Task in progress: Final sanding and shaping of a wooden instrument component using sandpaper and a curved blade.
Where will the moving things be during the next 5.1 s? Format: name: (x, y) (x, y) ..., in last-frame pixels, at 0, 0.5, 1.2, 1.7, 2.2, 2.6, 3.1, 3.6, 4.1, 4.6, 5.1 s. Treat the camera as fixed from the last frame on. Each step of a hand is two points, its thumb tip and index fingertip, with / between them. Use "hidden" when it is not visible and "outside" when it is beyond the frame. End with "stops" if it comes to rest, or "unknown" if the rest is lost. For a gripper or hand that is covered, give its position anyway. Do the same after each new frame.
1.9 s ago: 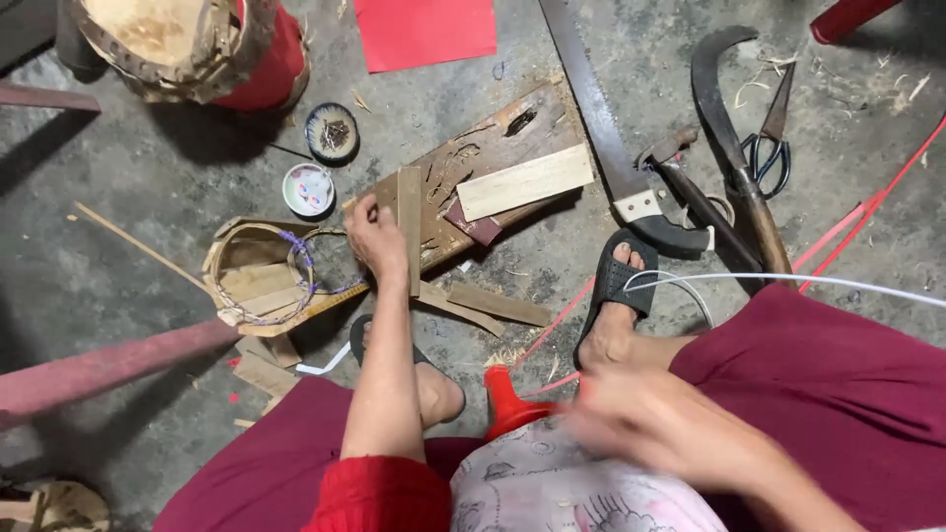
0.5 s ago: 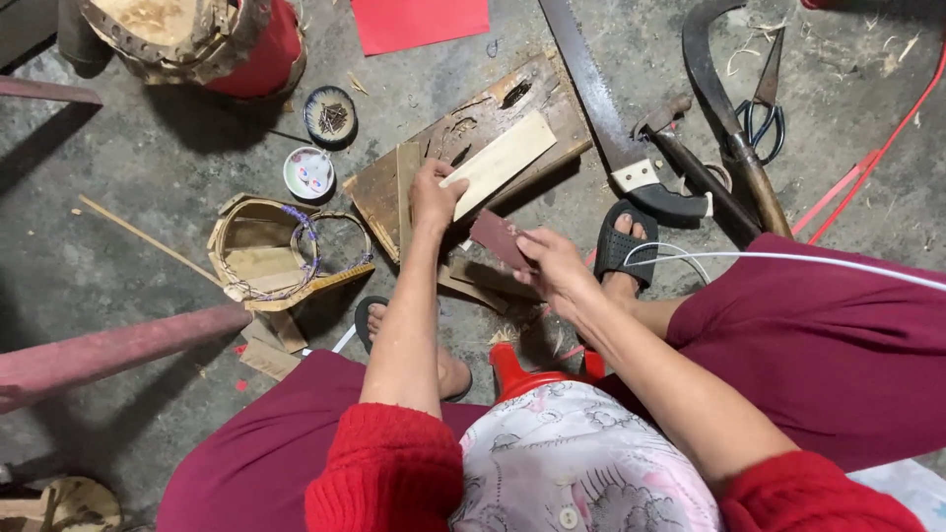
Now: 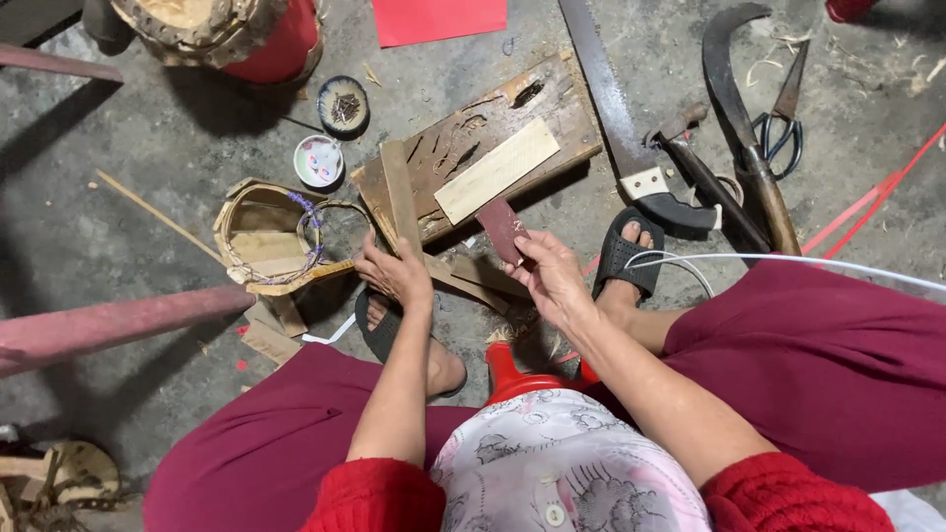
narrow brown wooden slat: (401, 204) (402, 207) (473, 210) (462, 212) (468, 197) (464, 201) (463, 194) (462, 195) (447, 177) (420, 171) (427, 182)
wide pale wooden slat: (497, 170) (497, 170) (497, 170) (497, 170) (497, 170) (497, 170) (497, 170) (497, 170) (497, 170) (498, 165) (482, 186)
dark red sandpaper piece: (501, 229) (494, 232) (455, 228) (497, 165) (449, 202) (479, 171) (452, 184) (446, 188) (554, 141) (494, 166) (481, 191)
left hand: (406, 239)/(373, 232) (408, 247)/(401, 253) (446, 254)/(447, 242) (438, 242)/(438, 226) (436, 237)/(436, 219) (434, 238)/(434, 220) (424, 239)/(417, 214) (423, 233)/(427, 214) (406, 223)/(406, 203) (379, 217)/(376, 201) (393, 227)/(391, 207)
right hand: (516, 238)/(516, 233) (504, 238)/(507, 233) (476, 239)/(459, 229) (506, 211)/(482, 182) (492, 241)/(458, 202) (499, 221)/(477, 185) (474, 205)/(453, 195) (484, 208)/(460, 195) (567, 159)/(565, 143) (509, 163)/(513, 173) (497, 189)/(497, 183)

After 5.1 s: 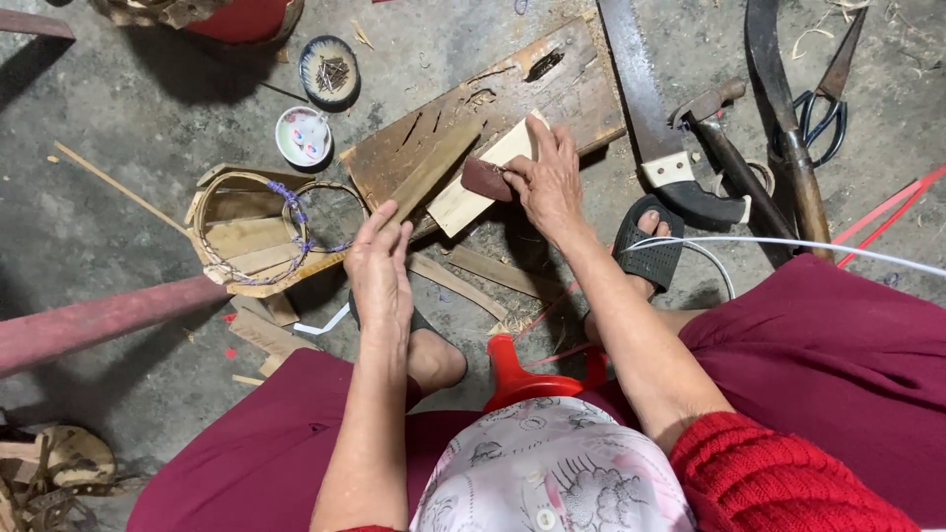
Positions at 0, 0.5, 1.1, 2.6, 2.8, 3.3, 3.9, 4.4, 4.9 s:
narrow brown wooden slat: (429, 173) (424, 162) (492, 188) (484, 178) (479, 181) (480, 180) (487, 176) (483, 179) (454, 180)
wide pale wooden slat: (489, 174) (469, 155) stops
dark red sandpaper piece: (488, 179) (479, 174) (455, 176) (444, 174) (521, 141) (474, 156) (442, 174) (535, 136) (544, 113)
left hand: (391, 224)/(388, 201) (378, 227)/(362, 194) (441, 214)/(437, 191) (430, 205)/(429, 193) (430, 208)/(429, 196) (427, 211)/(426, 197) (430, 209)/(431, 193) (428, 207)/(428, 194) (391, 196)/(393, 176)
right hand: (506, 176)/(506, 169) (493, 175)/(488, 170) (478, 208)/(457, 189) (486, 198)/(455, 178) (521, 188)/(499, 160) (477, 218)/(457, 189) (462, 206)/(437, 185) (514, 167)/(505, 152) (555, 137)/(548, 123)

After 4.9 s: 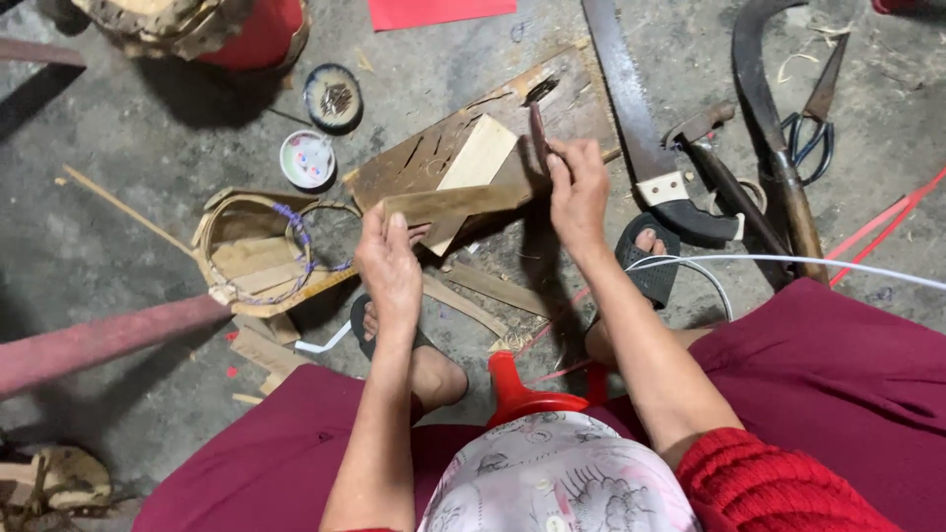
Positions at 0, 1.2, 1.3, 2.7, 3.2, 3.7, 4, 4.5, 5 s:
narrow brown wooden slat: (452, 202) (499, 220) (497, 202) (477, 203) (480, 200) (465, 205) (502, 225) (496, 228) (479, 215)
dark red sandpaper piece: (538, 137) (528, 161) (472, 207) (536, 137) (520, 164) (532, 162) (551, 151) (495, 201) (537, 159)
left hand: (391, 219)/(392, 200) (476, 246)/(480, 238) (468, 244)/(468, 234) (439, 238)/(445, 223) (451, 224)/(405, 190) (488, 239)/(493, 240) (495, 246)/(505, 243) (486, 247)/(495, 235) (470, 240)/(477, 228)
right hand: (548, 160)/(541, 147) (548, 178)/(534, 168) (497, 218)/(478, 210) (556, 161)/(543, 145) (533, 185)/(529, 184) (543, 183)/(539, 180) (564, 172)/(561, 165) (515, 233)/(499, 216) (560, 187)/(544, 173)

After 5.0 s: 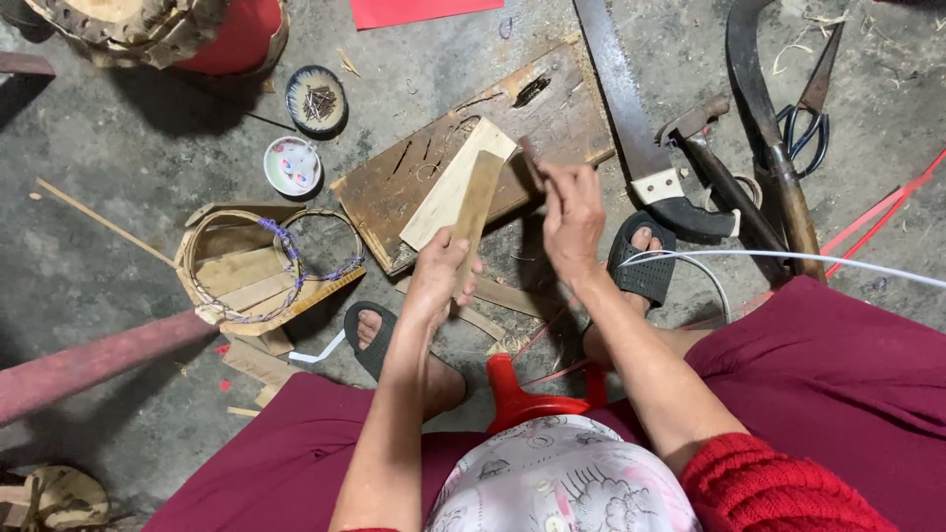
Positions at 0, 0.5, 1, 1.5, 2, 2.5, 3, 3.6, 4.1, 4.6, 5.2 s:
narrow brown wooden slat: (473, 219) (497, 231) (498, 229) (497, 233) (496, 232) (498, 227) (494, 231) (493, 232) (501, 216) stops
dark red sandpaper piece: (531, 160) (519, 162) (515, 163) (509, 168) (517, 167) (518, 159) (504, 181) (507, 177) (570, 126) (491, 192) (476, 197)
left hand: (464, 245)/(471, 231) (487, 248)/(498, 240) (484, 248)/(495, 239) (485, 248)/(496, 239) (484, 251)/(496, 242) (484, 250)/(494, 241) (483, 251)/(492, 239) (483, 250)/(492, 238) (482, 254)/(485, 230) (488, 259)/(490, 231) (488, 262)/(491, 237)
right hand: (555, 187)/(539, 174) (539, 199)/(515, 183) (524, 210)/(502, 187) (531, 205)/(510, 185) (529, 214)/(505, 195) (533, 200)/(515, 182) (516, 209)/(500, 196) (516, 211)/(496, 201) (583, 147)/(577, 134) (511, 210)/(493, 196) (499, 226)/(482, 213)

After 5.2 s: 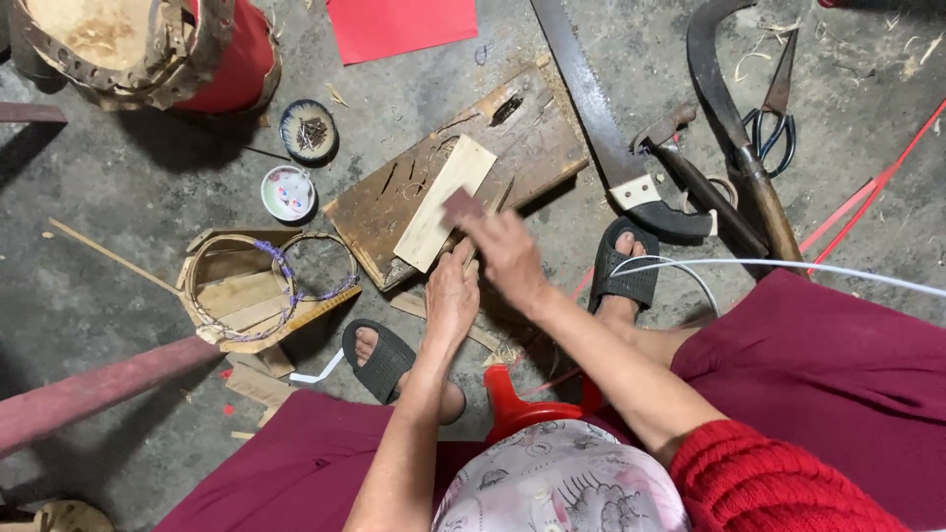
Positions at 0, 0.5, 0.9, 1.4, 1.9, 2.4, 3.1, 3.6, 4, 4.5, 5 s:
narrow brown wooden slat: (482, 229) (483, 233) (478, 233) (476, 236) (478, 229) (489, 235) (489, 227) (505, 255) (482, 227) stops
dark red sandpaper piece: (463, 208) (502, 183) (506, 180) (498, 186) (512, 178) (519, 172) (467, 239) (539, 169) (534, 168) (469, 228) (481, 202)
left hand: (477, 270)/(479, 246) (477, 258)/(475, 237) (472, 259)/(471, 236) (472, 261)/(470, 237) (472, 247)/(471, 235) (463, 247)/(478, 237) (458, 257)/(478, 252) (472, 266)/(482, 263) (488, 275)/(458, 230) (464, 262)/(463, 250) (459, 260)/(459, 248)
right hand: (487, 236)/(469, 223) (516, 214)/(498, 190) (510, 235)/(494, 197) (512, 230)/(496, 192) (531, 184)/(523, 177) (523, 188)/(522, 182) (495, 252)/(478, 235) (542, 185)/(539, 178) (545, 187)/(542, 178) (494, 249)/(475, 237) (506, 221)/(488, 212)

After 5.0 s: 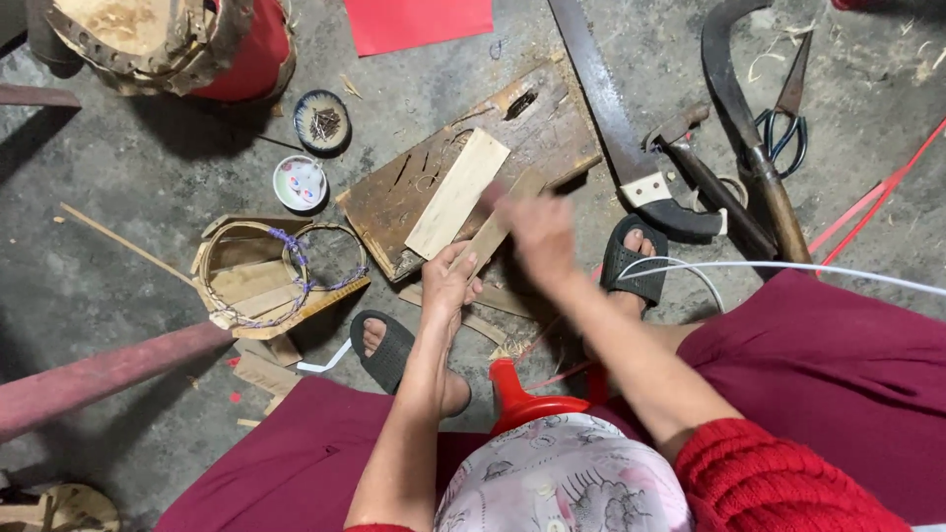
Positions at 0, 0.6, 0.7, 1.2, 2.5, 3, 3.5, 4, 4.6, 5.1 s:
narrow brown wooden slat: (497, 225) (504, 219) (503, 223) (495, 219) (491, 219) (498, 212) (490, 195) (503, 217) (509, 217) (501, 213)
dark red sandpaper piece: (497, 197) (468, 228) (491, 202) (528, 158) (524, 167) (471, 211) (568, 148) (537, 156) (551, 152) (469, 221)
left hand: (473, 253)/(473, 241) (472, 252)/(473, 241) (476, 254)/(475, 243) (481, 245)/(477, 230) (468, 242)/(467, 229) (466, 244)/(464, 232) (466, 237)/(463, 218) (481, 239)/(489, 226) (490, 243)/(492, 220) (479, 256)/(474, 246)
right hand: (521, 215)/(503, 206) (491, 237)/(478, 230) (511, 216)/(494, 205) (542, 184)/(524, 175) (533, 220)/(515, 189) (507, 236)/(478, 213) (580, 158)/(576, 142) (551, 181)/(539, 169) (567, 175)/(558, 162) (492, 229)/(479, 220)

